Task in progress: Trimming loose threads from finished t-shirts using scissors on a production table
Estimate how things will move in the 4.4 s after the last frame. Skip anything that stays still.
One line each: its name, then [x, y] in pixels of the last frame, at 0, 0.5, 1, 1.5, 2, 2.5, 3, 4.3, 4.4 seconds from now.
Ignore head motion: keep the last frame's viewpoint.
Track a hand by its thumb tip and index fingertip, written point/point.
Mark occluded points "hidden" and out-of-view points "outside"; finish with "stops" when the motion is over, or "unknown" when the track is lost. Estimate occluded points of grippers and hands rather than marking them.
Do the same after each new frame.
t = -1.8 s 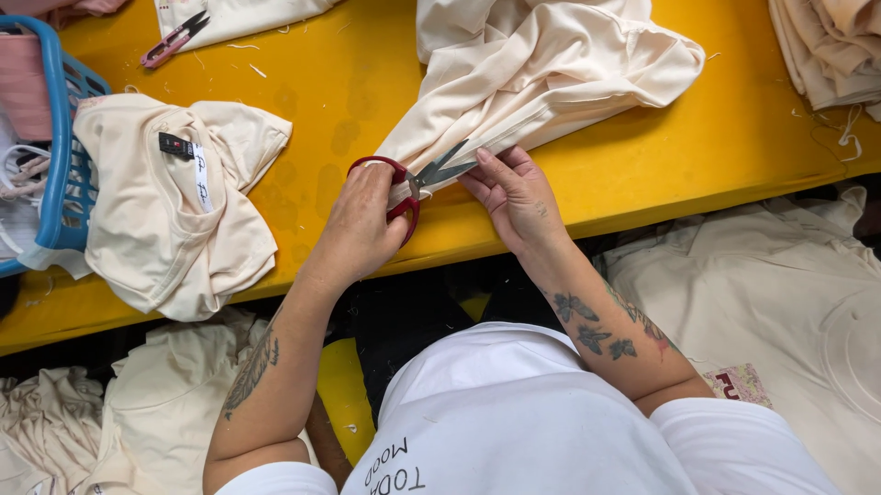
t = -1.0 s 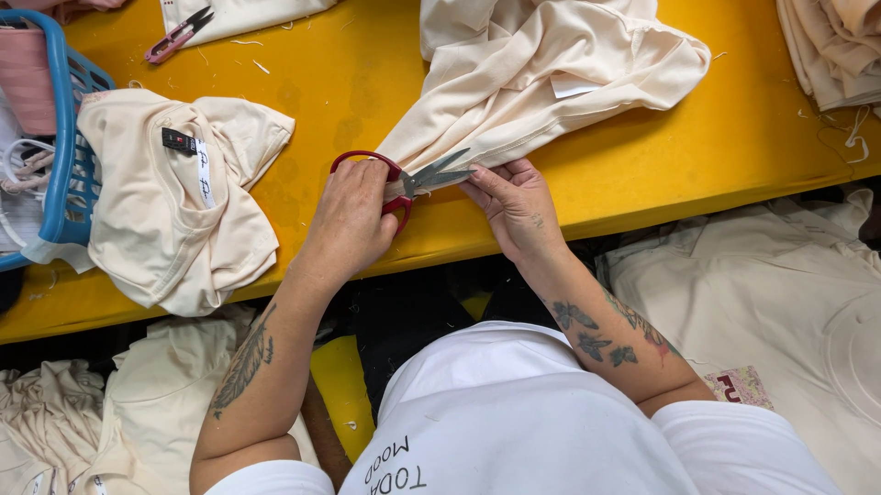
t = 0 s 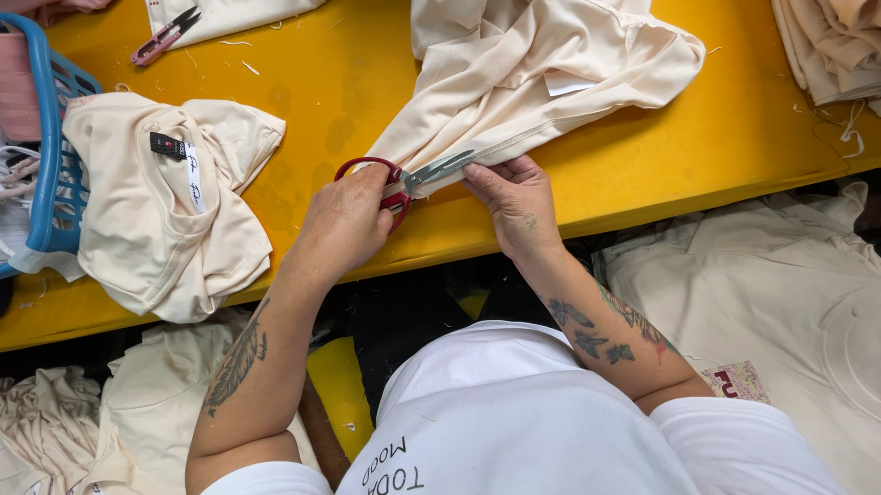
red-handled scissors: [407, 182] [414, 178] [410, 176] [412, 169] [426, 167] [438, 140] [380, 177] [393, 153] [399, 158]
cream t-shirt: [534, 74] [535, 74] [534, 73] [535, 72] [538, 71] [540, 68] [511, 84] [511, 72] [511, 73]
left hand: [381, 211]/[388, 181] [383, 206]/[392, 181] [384, 207]/[391, 174] [385, 203]/[392, 162] [399, 200]/[406, 164] [425, 177]/[423, 147] [381, 206]/[375, 187] [391, 194]/[383, 164] [393, 197]/[388, 175]
right hand: [465, 169]/[479, 152] [465, 174]/[475, 157] [500, 138]/[503, 130] [489, 151]/[503, 134] [484, 160]/[498, 142] [479, 162]/[494, 141] [629, 65]/[615, 52] [503, 125]/[499, 120] [516, 123]/[507, 114]

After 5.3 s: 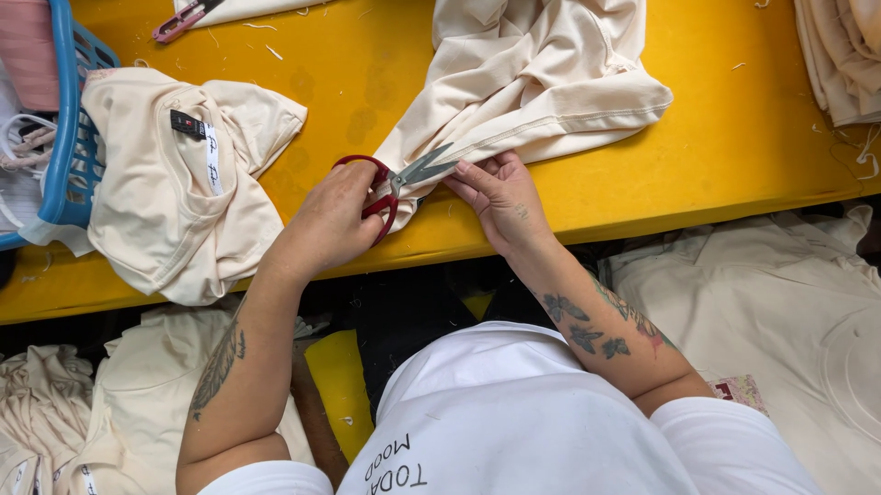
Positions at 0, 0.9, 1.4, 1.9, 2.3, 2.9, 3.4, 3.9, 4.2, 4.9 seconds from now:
red-handled scissors: [394, 182] [401, 173] [404, 171] [406, 172] [405, 172] [416, 163] [420, 163] [419, 154] [429, 154] [426, 121]
left hand: [375, 217]/[380, 184] [375, 203]/[383, 167] [377, 203]/[384, 167] [377, 204]/[385, 172] [372, 203]/[379, 179] [384, 198]/[393, 159] [385, 194]/[394, 166] [387, 188]/[394, 157] [397, 185]/[406, 147] [410, 163]/[412, 134]
right hand: [458, 163]/[472, 137] [467, 160]/[477, 140] [459, 164]/[473, 139] [459, 166]/[471, 147] [459, 164]/[471, 148] [469, 159]/[481, 141] [470, 158]/[482, 140] [500, 138]/[510, 123] [491, 150]/[505, 131] [475, 157]/[491, 137]

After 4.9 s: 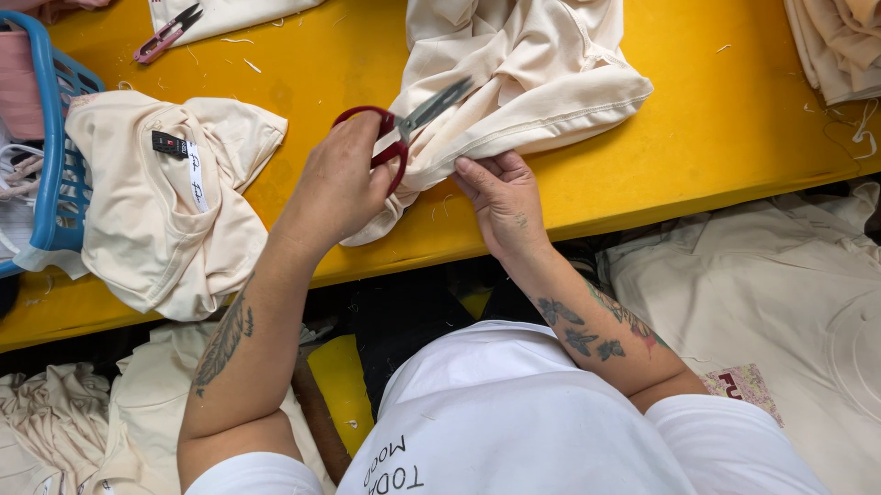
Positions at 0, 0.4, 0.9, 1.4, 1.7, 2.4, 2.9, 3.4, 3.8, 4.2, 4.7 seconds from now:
red-handled scissors: [402, 128] [417, 153] [407, 154] [407, 82] outside [391, 5] outside outside stops
cream t-shirt: [512, 83] [514, 82] [509, 77] [475, 84] [453, 35] [454, 56] [460, 47] stops
left hand: [389, 171]/[389, 142] [406, 190]/[403, 167] [393, 186]/[392, 166] [392, 110]/[388, 86] [358, 34]/outside [378, 46]/[367, 5] [373, 35]/outside [383, 39]/outside [382, 43]/outside [384, 31]/outside [372, 41]/[370, 11]
right hand: [455, 161]/[470, 140] [489, 134]/[487, 127] [491, 133]/[492, 123] [472, 46]/[478, 19] outside outside outside outside outside outside outside

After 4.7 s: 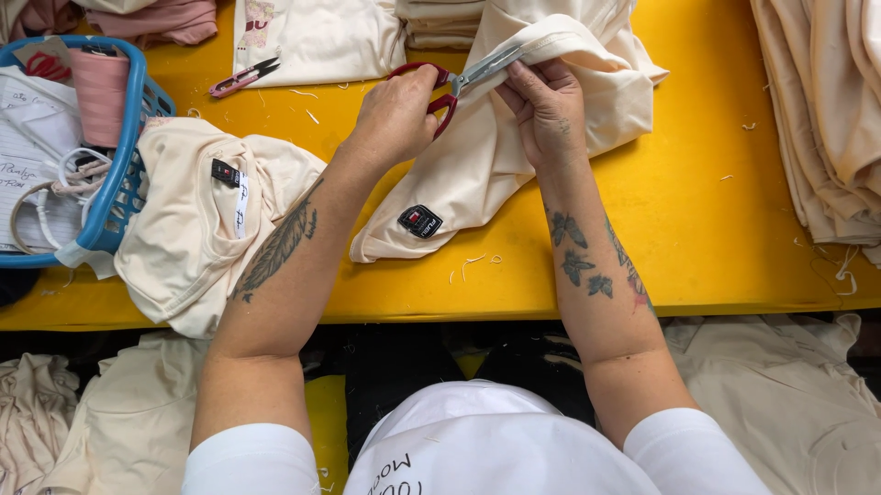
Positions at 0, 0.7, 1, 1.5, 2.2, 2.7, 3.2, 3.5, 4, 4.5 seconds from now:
red-handled scissors: [457, 84] [463, 70] [461, 73] [459, 69] [471, 61] [473, 67] [477, 50] [476, 52] [480, 41] [479, 38]
cream t-shirt: [502, 135] [505, 125] [504, 129] [506, 128] [511, 124] [520, 120] [520, 119] [520, 119] [516, 120] [520, 111]
left hand: [426, 114]/[429, 91] [432, 106]/[439, 74] [421, 102]/[431, 84] [423, 98]/[436, 66] [429, 88]/[442, 63] [433, 94]/[443, 74] [442, 88]/[456, 53] [440, 85]/[454, 47] [452, 75]/[461, 43] [461, 81]/[470, 60]
right hand: [512, 66]/[518, 49] [516, 64]/[524, 44] [514, 65]/[522, 46] [537, 52]/[548, 32] [528, 59]/[535, 42] [567, 40]/[570, 27] [559, 43]/[572, 20] [552, 46]/[561, 24] [529, 57]/[541, 33] [610, 29]/[602, 21]

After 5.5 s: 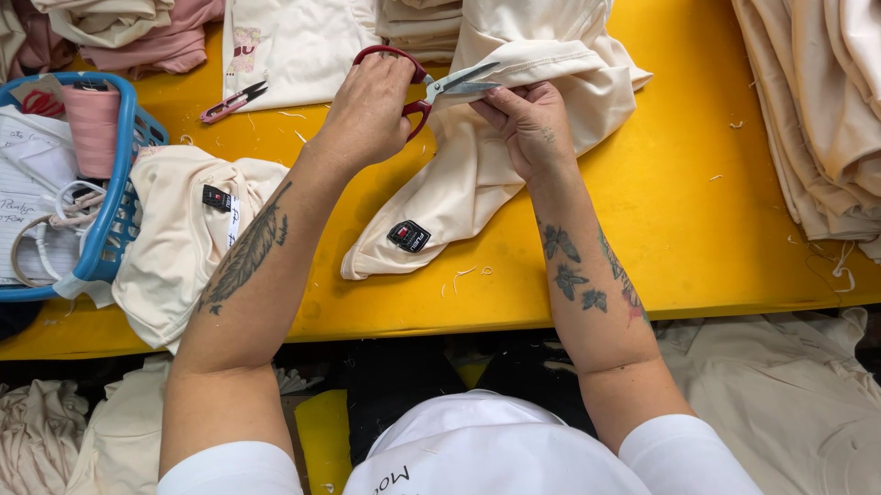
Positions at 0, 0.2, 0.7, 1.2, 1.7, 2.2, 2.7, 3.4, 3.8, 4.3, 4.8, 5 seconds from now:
red-handled scissors: [431, 89] [431, 90] [432, 92] [436, 87] [447, 81] [445, 59] [462, 58] [334, 130] [325, 168] [410, 150] [432, 147] [438, 143]
cream t-shirt: [496, 135] [497, 137] [494, 139] [496, 135] [496, 137] [494, 133] [498, 131] [494, 125] [476, 134] [490, 135] [505, 117] [507, 115]
left hand: [399, 115]/[410, 81] [398, 115]/[410, 81] [392, 113]/[404, 90] [396, 110]/[409, 90] [415, 102]/[420, 81] [418, 96]/[425, 65] [440, 93]/[446, 71] [350, 169]/[357, 137] [322, 194]/[324, 176] [402, 185]/[399, 160] [412, 182]/[412, 157] [414, 179]/[414, 153]
right hand: [490, 88]/[489, 77] [491, 87]/[490, 74] [490, 87]/[493, 73] [505, 77]/[511, 64] [500, 79]/[506, 64] [498, 78]/[506, 62] [576, 45]/[568, 45] [614, 38]/[587, 22] [496, 106]/[501, 83] [495, 116]/[500, 101] [485, 130]/[485, 115] [487, 128]/[488, 115]

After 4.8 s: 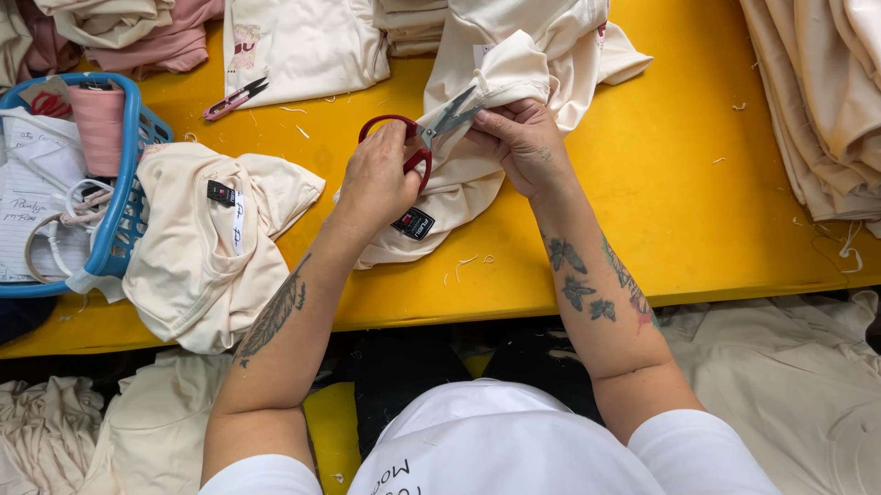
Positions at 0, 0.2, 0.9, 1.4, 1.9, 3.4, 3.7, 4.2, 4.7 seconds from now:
red-handled scissors: [425, 135] [431, 131] [430, 130] [425, 107] [412, 123] [303, 166] stops
cream t-shirt: [498, 103] [500, 101] [501, 100] [498, 98] [495, 98] [521, 209] [561, 212] [547, 208] [561, 215]
left hand: [406, 171]/[406, 146] [409, 167]/[408, 142] [407, 162]/[409, 144] [431, 144]/[426, 121] [378, 148]/[390, 118] [415, 148]/[409, 106] [513, 198]/[510, 131] [473, 178]/[482, 172] [544, 158]/[549, 155]
right hand: [477, 116]/[477, 101] [479, 114]/[480, 101] [473, 118]/[473, 106] [457, 120]/[461, 105] [478, 112]/[474, 95] [690, 391]/[668, 394] [651, 157]/[661, 132] [522, 180]/[548, 146] [672, 181]/[662, 166]

